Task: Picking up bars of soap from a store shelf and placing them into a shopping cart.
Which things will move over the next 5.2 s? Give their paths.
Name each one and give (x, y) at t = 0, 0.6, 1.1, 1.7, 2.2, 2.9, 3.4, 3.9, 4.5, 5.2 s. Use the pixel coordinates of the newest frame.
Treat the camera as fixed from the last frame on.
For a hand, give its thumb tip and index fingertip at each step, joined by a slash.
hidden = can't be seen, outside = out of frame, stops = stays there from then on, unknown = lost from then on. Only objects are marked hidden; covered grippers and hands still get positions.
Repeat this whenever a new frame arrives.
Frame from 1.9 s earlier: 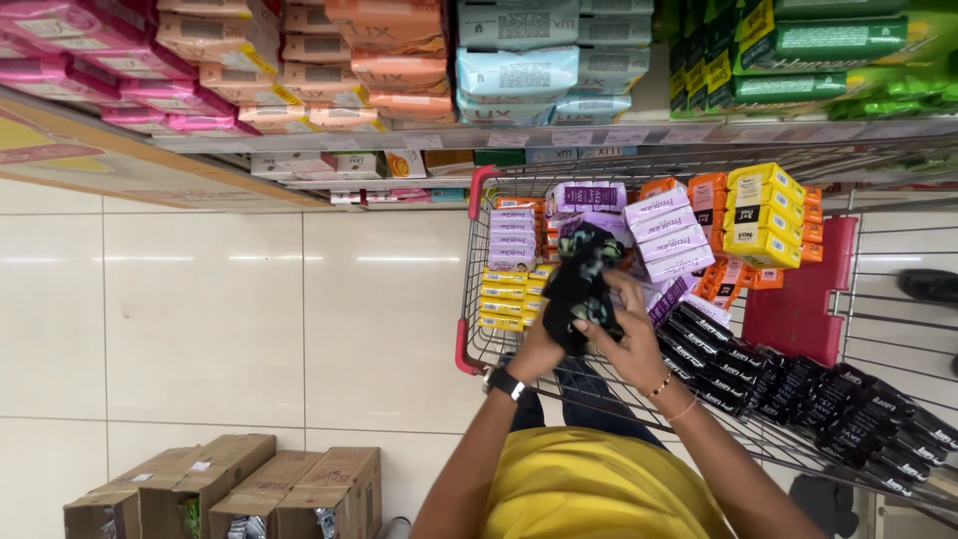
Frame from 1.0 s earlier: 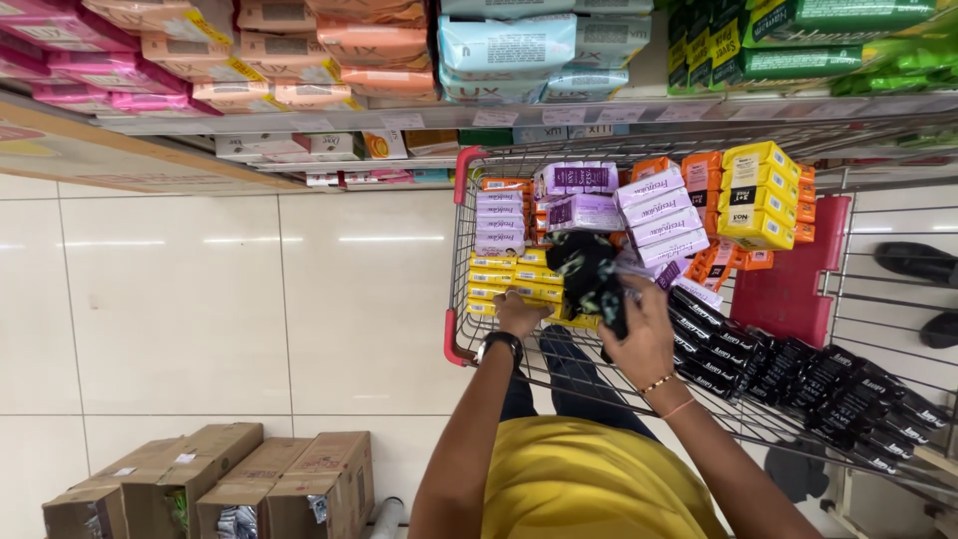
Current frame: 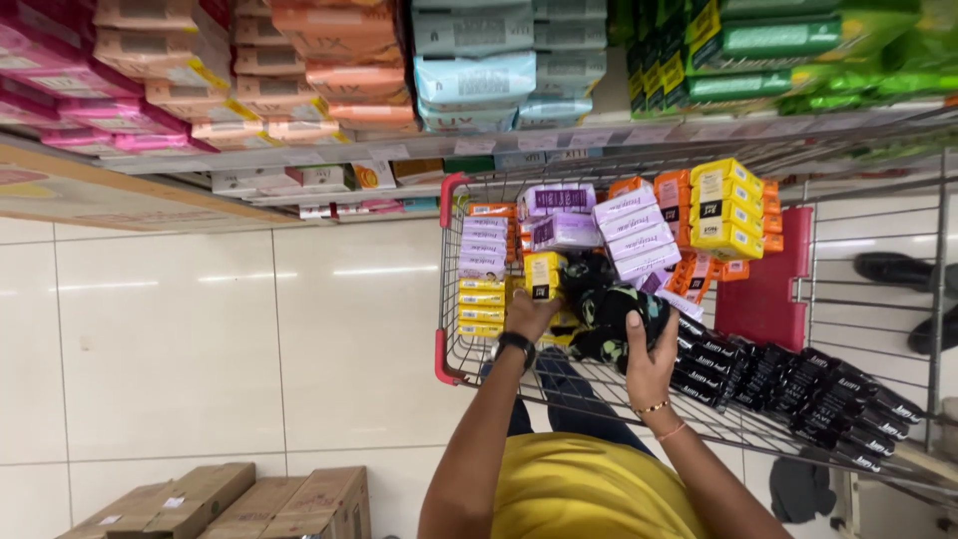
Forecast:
black floral cloth: (611, 311) (559, 257) (599, 270) (557, 259) (586, 319) hidden hidden hidden hidden hidden
yellow Godrej No.1 soap multipack: (543, 279) (536, 306) (563, 306) (523, 269) (565, 251) (769, 123) hidden hidden hidden hidden
left hand: (560, 299)/(526, 298) (554, 309)/(540, 263) (574, 312)/(553, 263) (523, 278)/(513, 260) (532, 261)/(522, 238) (677, 226)/(649, 76) unknown
right hand: (632, 314)/(664, 286) (547, 274)/(556, 243) (593, 238)/(596, 232) (538, 330)/(565, 281) (631, 300)/(669, 238) (770, 217)/(845, 167) unknown

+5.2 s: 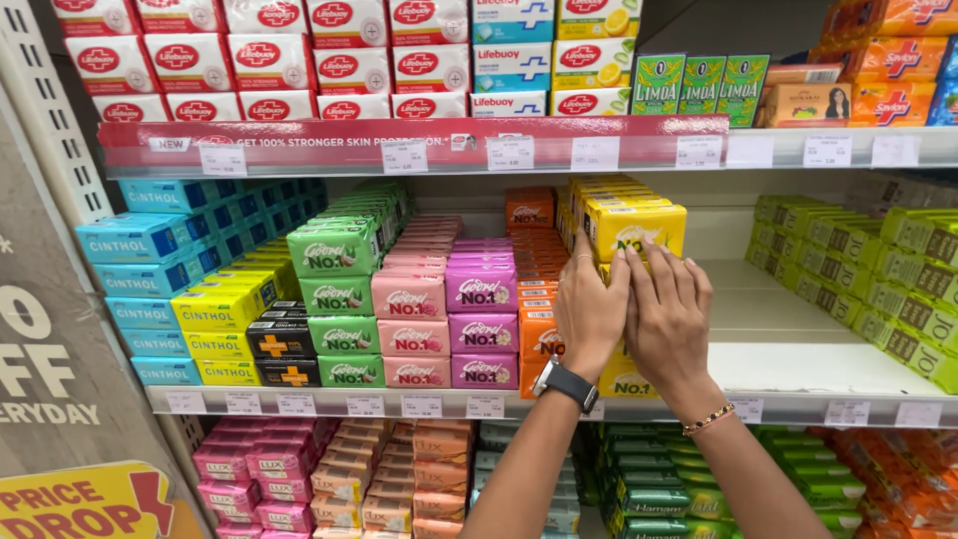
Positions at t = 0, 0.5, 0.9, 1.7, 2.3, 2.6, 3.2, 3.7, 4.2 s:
left hand: (623, 254)/(579, 230) (635, 252)/(599, 228) (628, 396)/(603, 352) outside outside outside outside outside outside
right hand: (629, 287)/(632, 250) (635, 283)/(645, 245) (631, 402)/(635, 360) outside outside outside outside outside outside

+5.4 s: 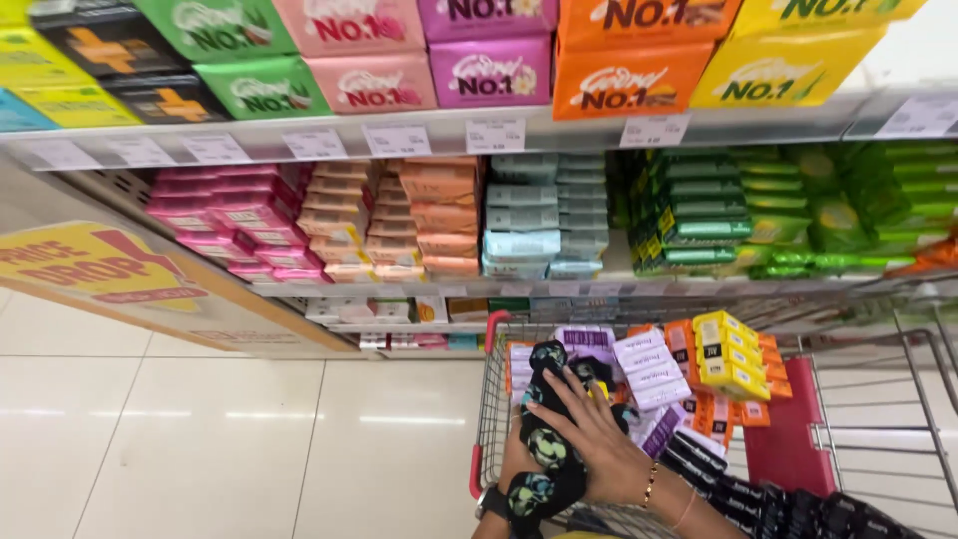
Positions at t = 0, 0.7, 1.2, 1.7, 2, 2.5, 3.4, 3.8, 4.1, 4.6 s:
black floral cloth: (548, 434) (621, 420) hidden hidden hidden hidden hidden hidden hidden (569, 453)
yellow Godrej No.1 soap multipack: (594, 395) (556, 407) (585, 354) (835, 176) outside outside outside outside outside hidden
left hand: (566, 444)/(528, 392) (548, 424)/(522, 384) (563, 357)/(540, 325) (726, 278)/(686, 120) outside outside outside outside outside (627, 316)/(625, 265)
right hand: (559, 491)/(528, 400) (622, 471)/(613, 372) unknown

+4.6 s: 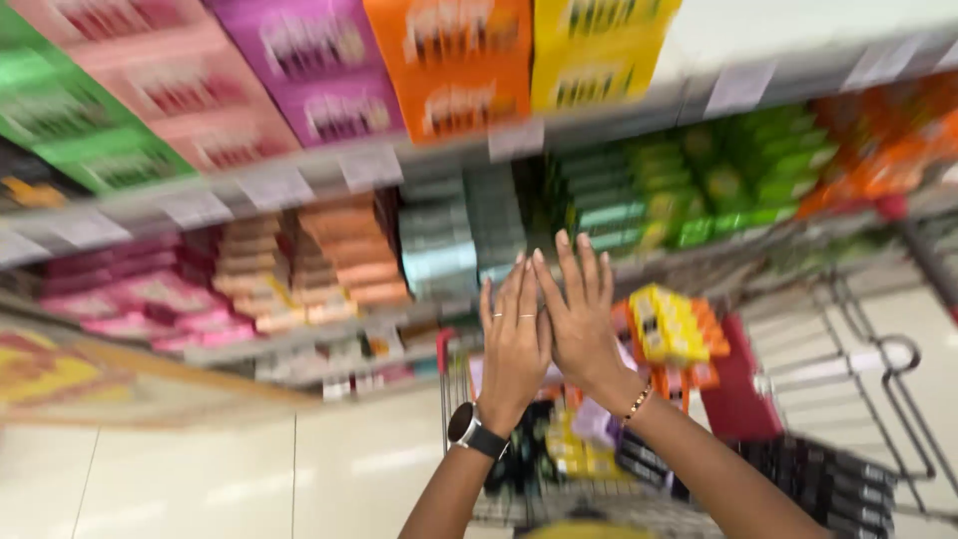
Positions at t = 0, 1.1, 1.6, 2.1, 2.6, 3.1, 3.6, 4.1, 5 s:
black floral cloth: (519, 454) (512, 451) (517, 454) (516, 460) (614, 501) (817, 475) (823, 415) (738, 395) (733, 367)
yellow Godrej No.1 soap multipack: (668, 325) (668, 325) (668, 325) (668, 325) (668, 325) (668, 325) (668, 325) (664, 328) (651, 374)
left hand: (546, 311)/(529, 265) (548, 481)/(507, 447) (558, 487)/(550, 476) (541, 480)/(536, 484) (598, 484)/(592, 474) (744, 479)/(738, 448) (739, 409)/(733, 376) (661, 355)/(638, 333) (656, 378)/(614, 358)
right hand: (544, 311)/(540, 260) (552, 491)/(552, 460) (548, 501)/(549, 447) (543, 501)/(554, 466) (621, 475)/(625, 456) (783, 441)/(768, 410) (774, 360)/(798, 339) (730, 350)/(740, 337) (695, 376)/(707, 353)

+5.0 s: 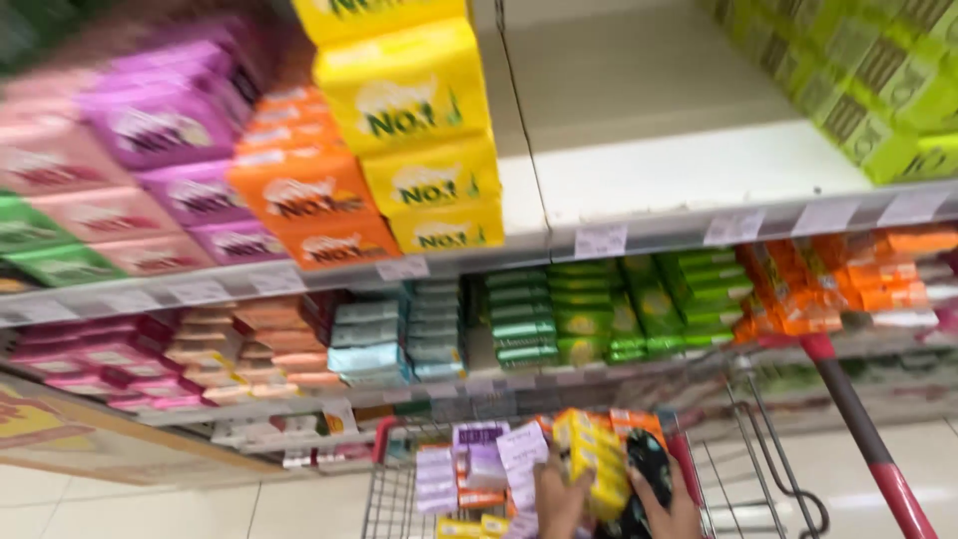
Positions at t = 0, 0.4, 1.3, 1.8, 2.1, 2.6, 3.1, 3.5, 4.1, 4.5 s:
black floral cloth: (645, 476) (575, 482) (585, 535) outside stops
yellow Godrej No.1 soap multipack: (593, 461) (573, 517) (566, 468) (557, 452) (534, 422) (444, 189) (370, 33) outside outside outside
left hand: (591, 468)/(555, 438) (573, 510)/(565, 476) (549, 498)/(536, 464) (527, 473)/(512, 430) (519, 510)/(469, 410) (418, 321)/(314, 187) (351, 92)/outside (343, 31)/outside (337, 4)/outside (389, 102)/(357, 22)
right hand: (629, 474)/(649, 450) (580, 475)/(577, 449) outside/(585, 498) (569, 517)/(590, 437) (561, 501)/(586, 447) (497, 296)/(539, 230) (416, 106)/outside (389, 41)/outside (386, 14)/outside (402, 104)/(391, 14)

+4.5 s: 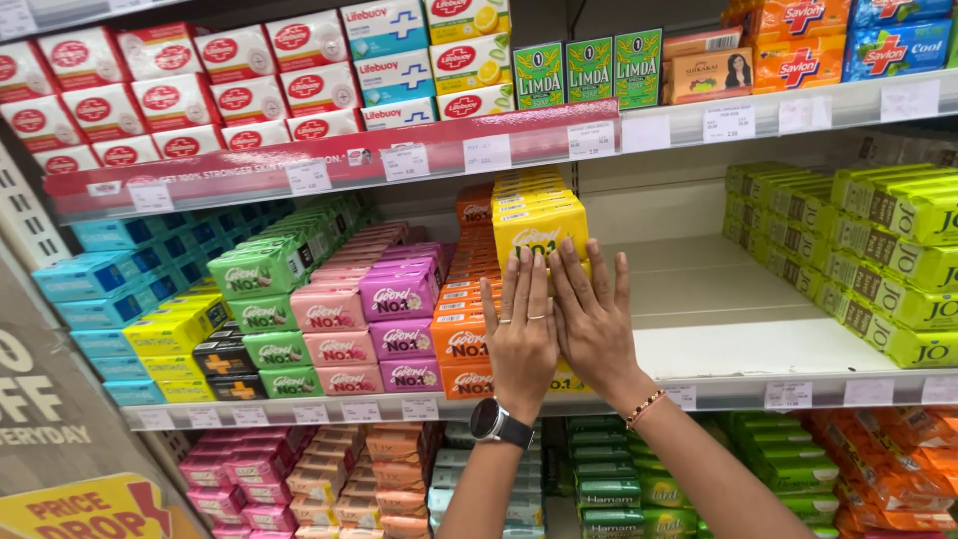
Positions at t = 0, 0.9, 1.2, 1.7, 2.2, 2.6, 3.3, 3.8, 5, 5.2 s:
yellow Godrej No.1 soap multipack: (539, 223) (555, 237) (555, 237) hidden hidden hidden hidden hidden hidden hidden
left hand: (547, 301)/(535, 258) (580, 344)/(571, 292) (619, 470)/(614, 417) outside outside outside outside outside outside outside
right hand: (552, 301)/(555, 254) (580, 345)/(589, 290) (624, 462)/(629, 410) outside outside outside outside outside outside outside

